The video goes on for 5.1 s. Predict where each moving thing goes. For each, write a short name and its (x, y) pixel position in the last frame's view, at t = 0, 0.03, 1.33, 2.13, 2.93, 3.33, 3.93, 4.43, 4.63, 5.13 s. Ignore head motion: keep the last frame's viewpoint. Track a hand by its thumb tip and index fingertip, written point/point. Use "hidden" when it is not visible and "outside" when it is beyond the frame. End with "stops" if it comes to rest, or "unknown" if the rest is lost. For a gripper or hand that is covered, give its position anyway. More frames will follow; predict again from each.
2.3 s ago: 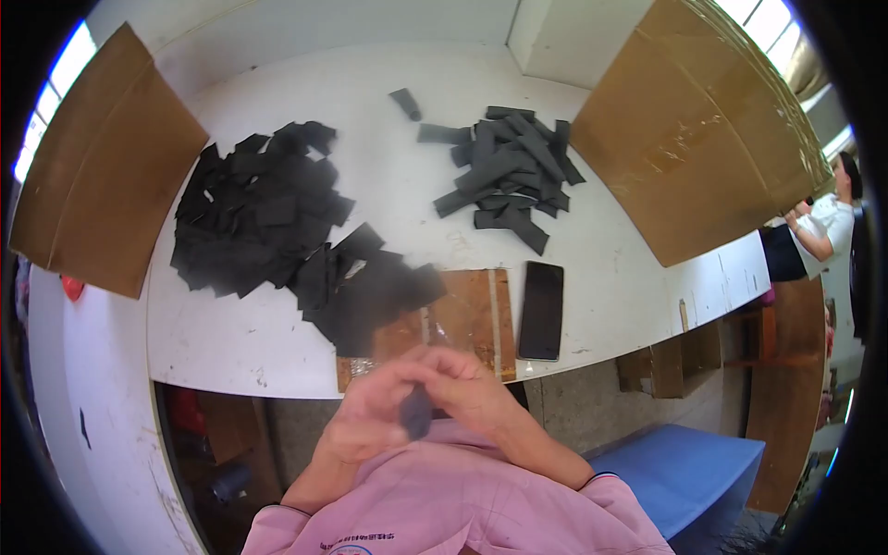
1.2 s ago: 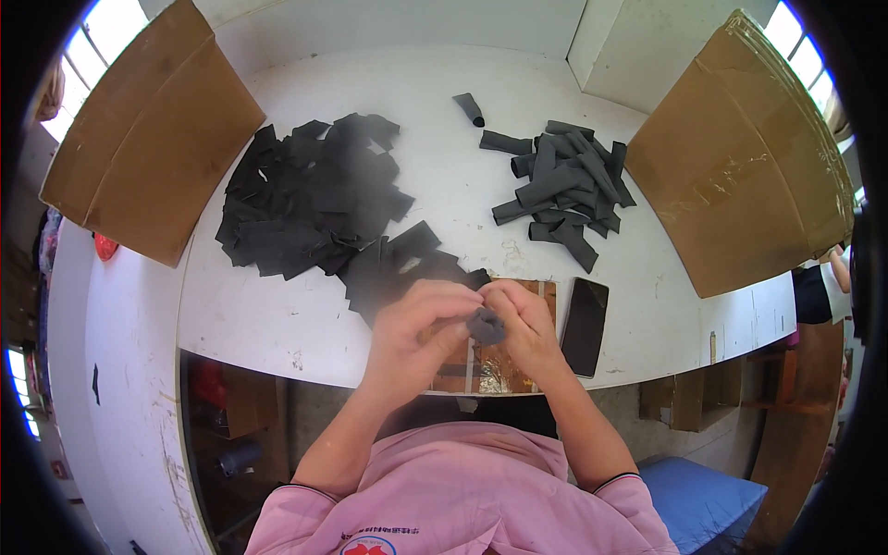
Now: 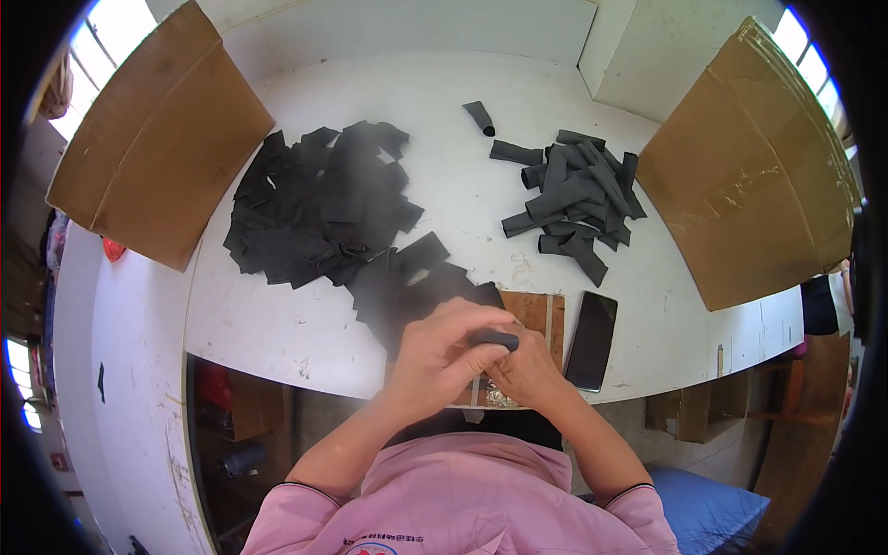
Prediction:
black fabric sleeve: (420, 255) (420, 255) (420, 255) (433, 249) (455, 370) (483, 374) (478, 372) (473, 374) (473, 374) (461, 361)
left hand: (501, 348)/(500, 334) (502, 348)/(500, 333) (473, 348)/(471, 337) (429, 242)/(420, 231) (450, 351)/(447, 338) (440, 371)/(441, 360) (455, 368)/(455, 368) (444, 373)/(446, 371) (443, 373)/(445, 371) (469, 382)/(466, 374)
right hand: (475, 355)/(480, 346) (475, 354)/(481, 345) (465, 361)/(478, 345) (551, 246)/(522, 269) (441, 392)/(443, 373) (494, 380)/(493, 364) (497, 392)/(488, 369) (490, 391)/(487, 369) (487, 390)/(485, 370) (473, 386)/(478, 367)

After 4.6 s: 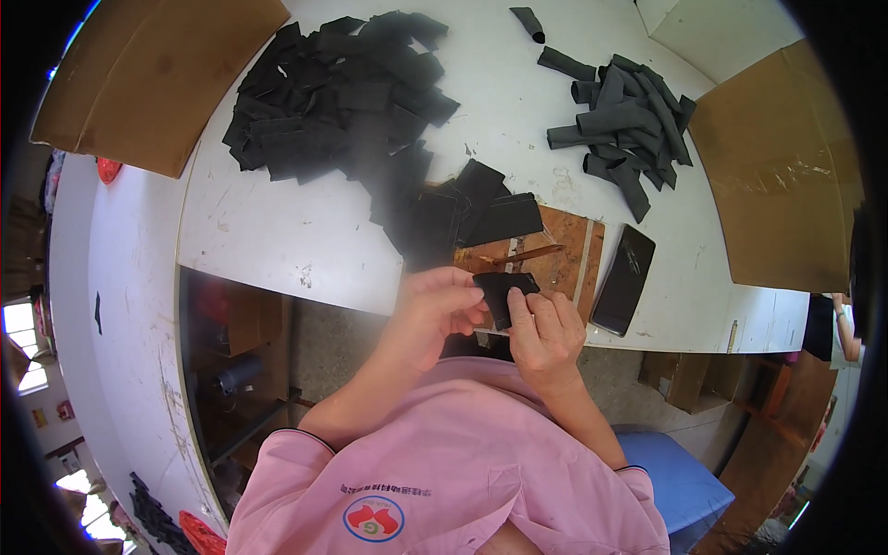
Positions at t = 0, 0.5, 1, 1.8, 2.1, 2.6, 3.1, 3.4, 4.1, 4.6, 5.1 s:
black fabric sleeve: (504, 296) (490, 280) (510, 292) (528, 343) (533, 286) (541, 322) (543, 304) (531, 271) (514, 250) (497, 234) (534, 244)
left hand: (473, 291)/(475, 289) (501, 305)/(499, 295) (509, 304)/(508, 279) (505, 374)/(536, 316) (514, 303)/(507, 281) (524, 324)/(523, 233) (520, 277)/(527, 251) (504, 243)/(542, 199) (492, 257)/(511, 233) (459, 241)/(460, 236) (549, 262)/(545, 250)
right hand: (518, 316)/(520, 293) (505, 310)/(513, 288) (519, 289)/(518, 278) (532, 318)/(529, 321) (543, 292)/(545, 298) (550, 306)/(554, 306) (563, 295)/(579, 290) (563, 235)/(557, 255) (521, 235)/(517, 255) (502, 269)/(535, 263) (509, 269)/(514, 256)

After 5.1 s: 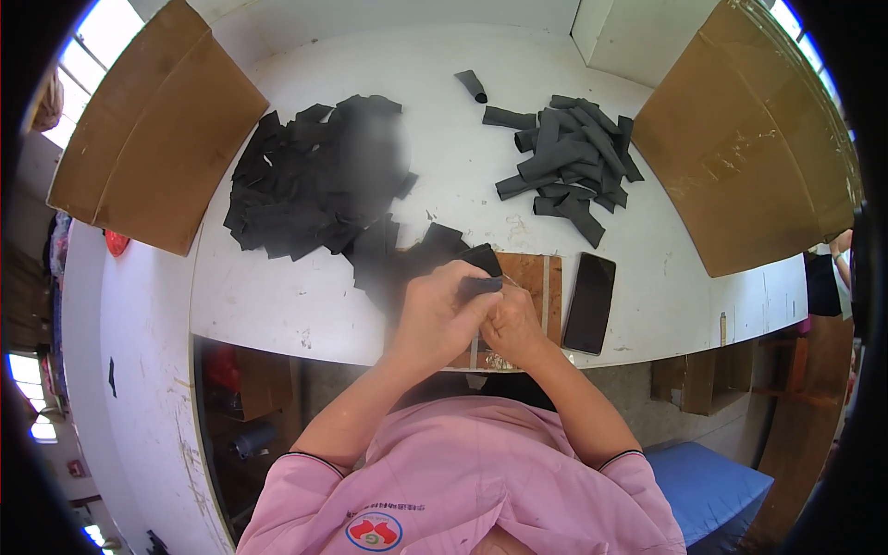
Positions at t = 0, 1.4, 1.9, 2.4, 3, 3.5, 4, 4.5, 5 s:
black fabric sleeve: (375, 246) (375, 246) (375, 246) (375, 246) (384, 240) (387, 267) (494, 343) (498, 350) (496, 354)
left hand: (491, 299)/(487, 290) outside/(687, 479) (581, 553)/(609, 507) (550, 448)/(592, 418) (374, 250)/(358, 248) (371, 286)/(369, 277) (435, 378)/(437, 338) (457, 394)/(458, 379) (459, 397)/(458, 381)
right hand: (468, 313)/(470, 301) (551, 313)/(531, 329) (517, 364)/(502, 378) (479, 414)/(481, 411) (495, 394)/(504, 394) (447, 377)/(451, 370) (489, 326)/(494, 318) (499, 329)/(502, 325) (497, 332)/(500, 326)

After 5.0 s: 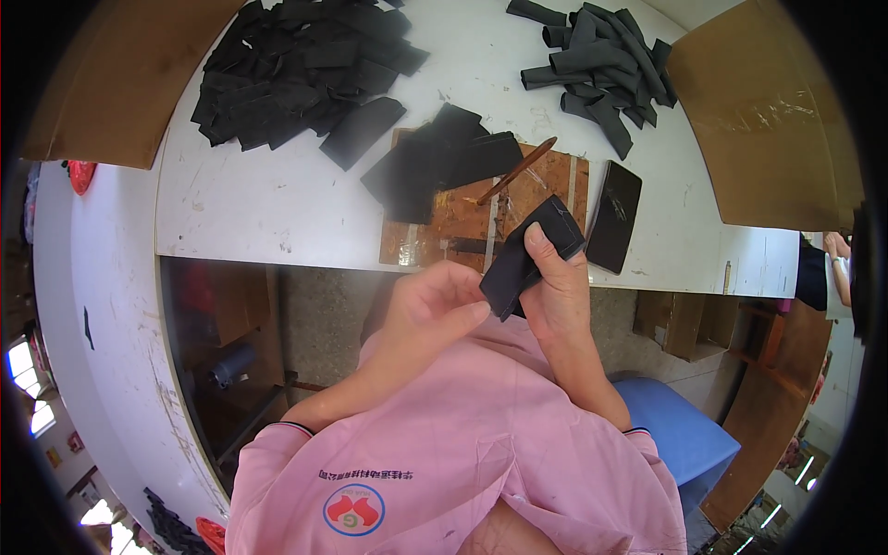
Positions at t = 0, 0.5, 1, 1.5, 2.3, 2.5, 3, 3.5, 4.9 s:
black fabric sleeve: (530, 257) (533, 254) (524, 252) (490, 222) (487, 220) (512, 271) (518, 225) (578, 292) (500, 187)
left hand: (488, 309)/(486, 288) (480, 303)/(481, 290) (478, 284)/(481, 277) (493, 259)/(492, 252) (464, 222)/(467, 193) (505, 291)/(520, 253) (492, 226)/(507, 212) (548, 347)/(608, 229) (488, 174)/(486, 148)
right hand: (533, 229)/(535, 223) (539, 228)/(537, 227) (529, 228)/(527, 229) (504, 258)/(509, 243) (504, 234)/(501, 239) (528, 240)/(522, 248) (538, 249)/(543, 242) (601, 280)/(620, 271) (503, 161)/(505, 181)

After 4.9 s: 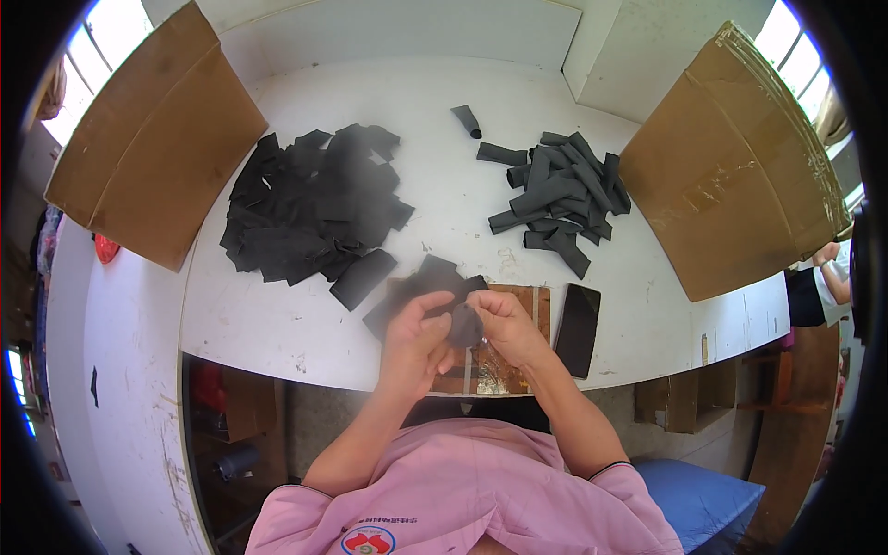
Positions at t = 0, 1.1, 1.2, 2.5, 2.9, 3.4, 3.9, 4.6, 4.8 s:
black fabric sleeve: (465, 326) (477, 314) (477, 317) (580, 189) (555, 176) stops
black fabric sleeve: (362, 279) (362, 279) (362, 279) (362, 279) (373, 276) (376, 318) (407, 337) (432, 366) (431, 366)
left hand: (452, 320)/(452, 298) (493, 329)/(486, 321) (494, 329)/(488, 320) (378, 293)/(375, 280) (347, 289)/(338, 280) (354, 333)/(355, 313) (387, 353)/(384, 342) (407, 351)/(408, 358) (409, 354)/(407, 360)
right hand: (465, 306)/(469, 321) (466, 340)/(466, 335) (465, 340)/(465, 336) (522, 236)/(514, 248) (490, 334)/(483, 343) (423, 375)/(417, 371) (436, 357)/(434, 340) (455, 368)/(450, 349) (454, 369)/(448, 349)

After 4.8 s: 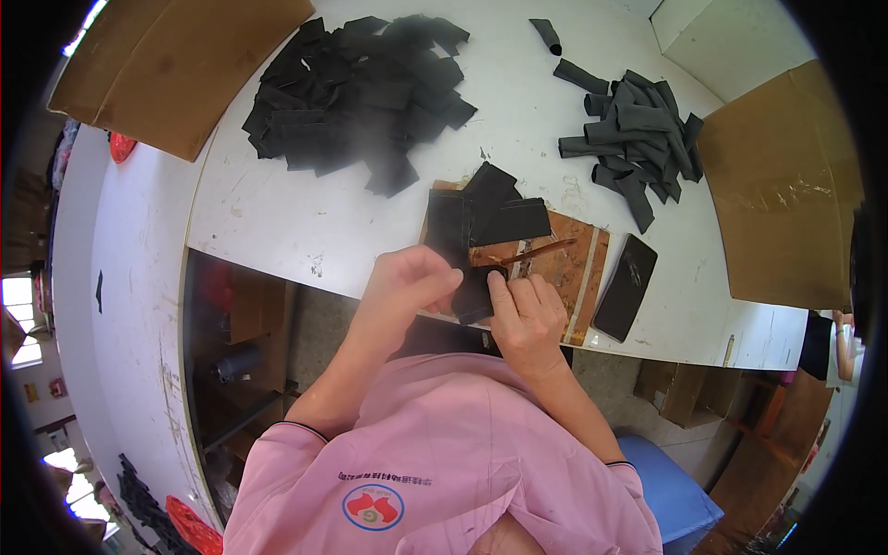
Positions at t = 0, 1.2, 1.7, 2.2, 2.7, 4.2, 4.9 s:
black fabric sleeve: (476, 293) (467, 295) (464, 297) (486, 296) (519, 274) (552, 305) (573, 399)
left hand: (454, 275)/(450, 280) (437, 283)/(444, 276) (433, 292)/(437, 284) (457, 296)/(460, 287) (498, 298)/(500, 290) (535, 316)/(540, 278) (521, 350)/(608, 271)
right hand: (498, 300)/(498, 276) (494, 298)/(495, 277) (496, 297)/(495, 275) (469, 339)/(498, 294) (509, 297)/(514, 284) (558, 310)/(561, 307) (584, 287)/(577, 296)

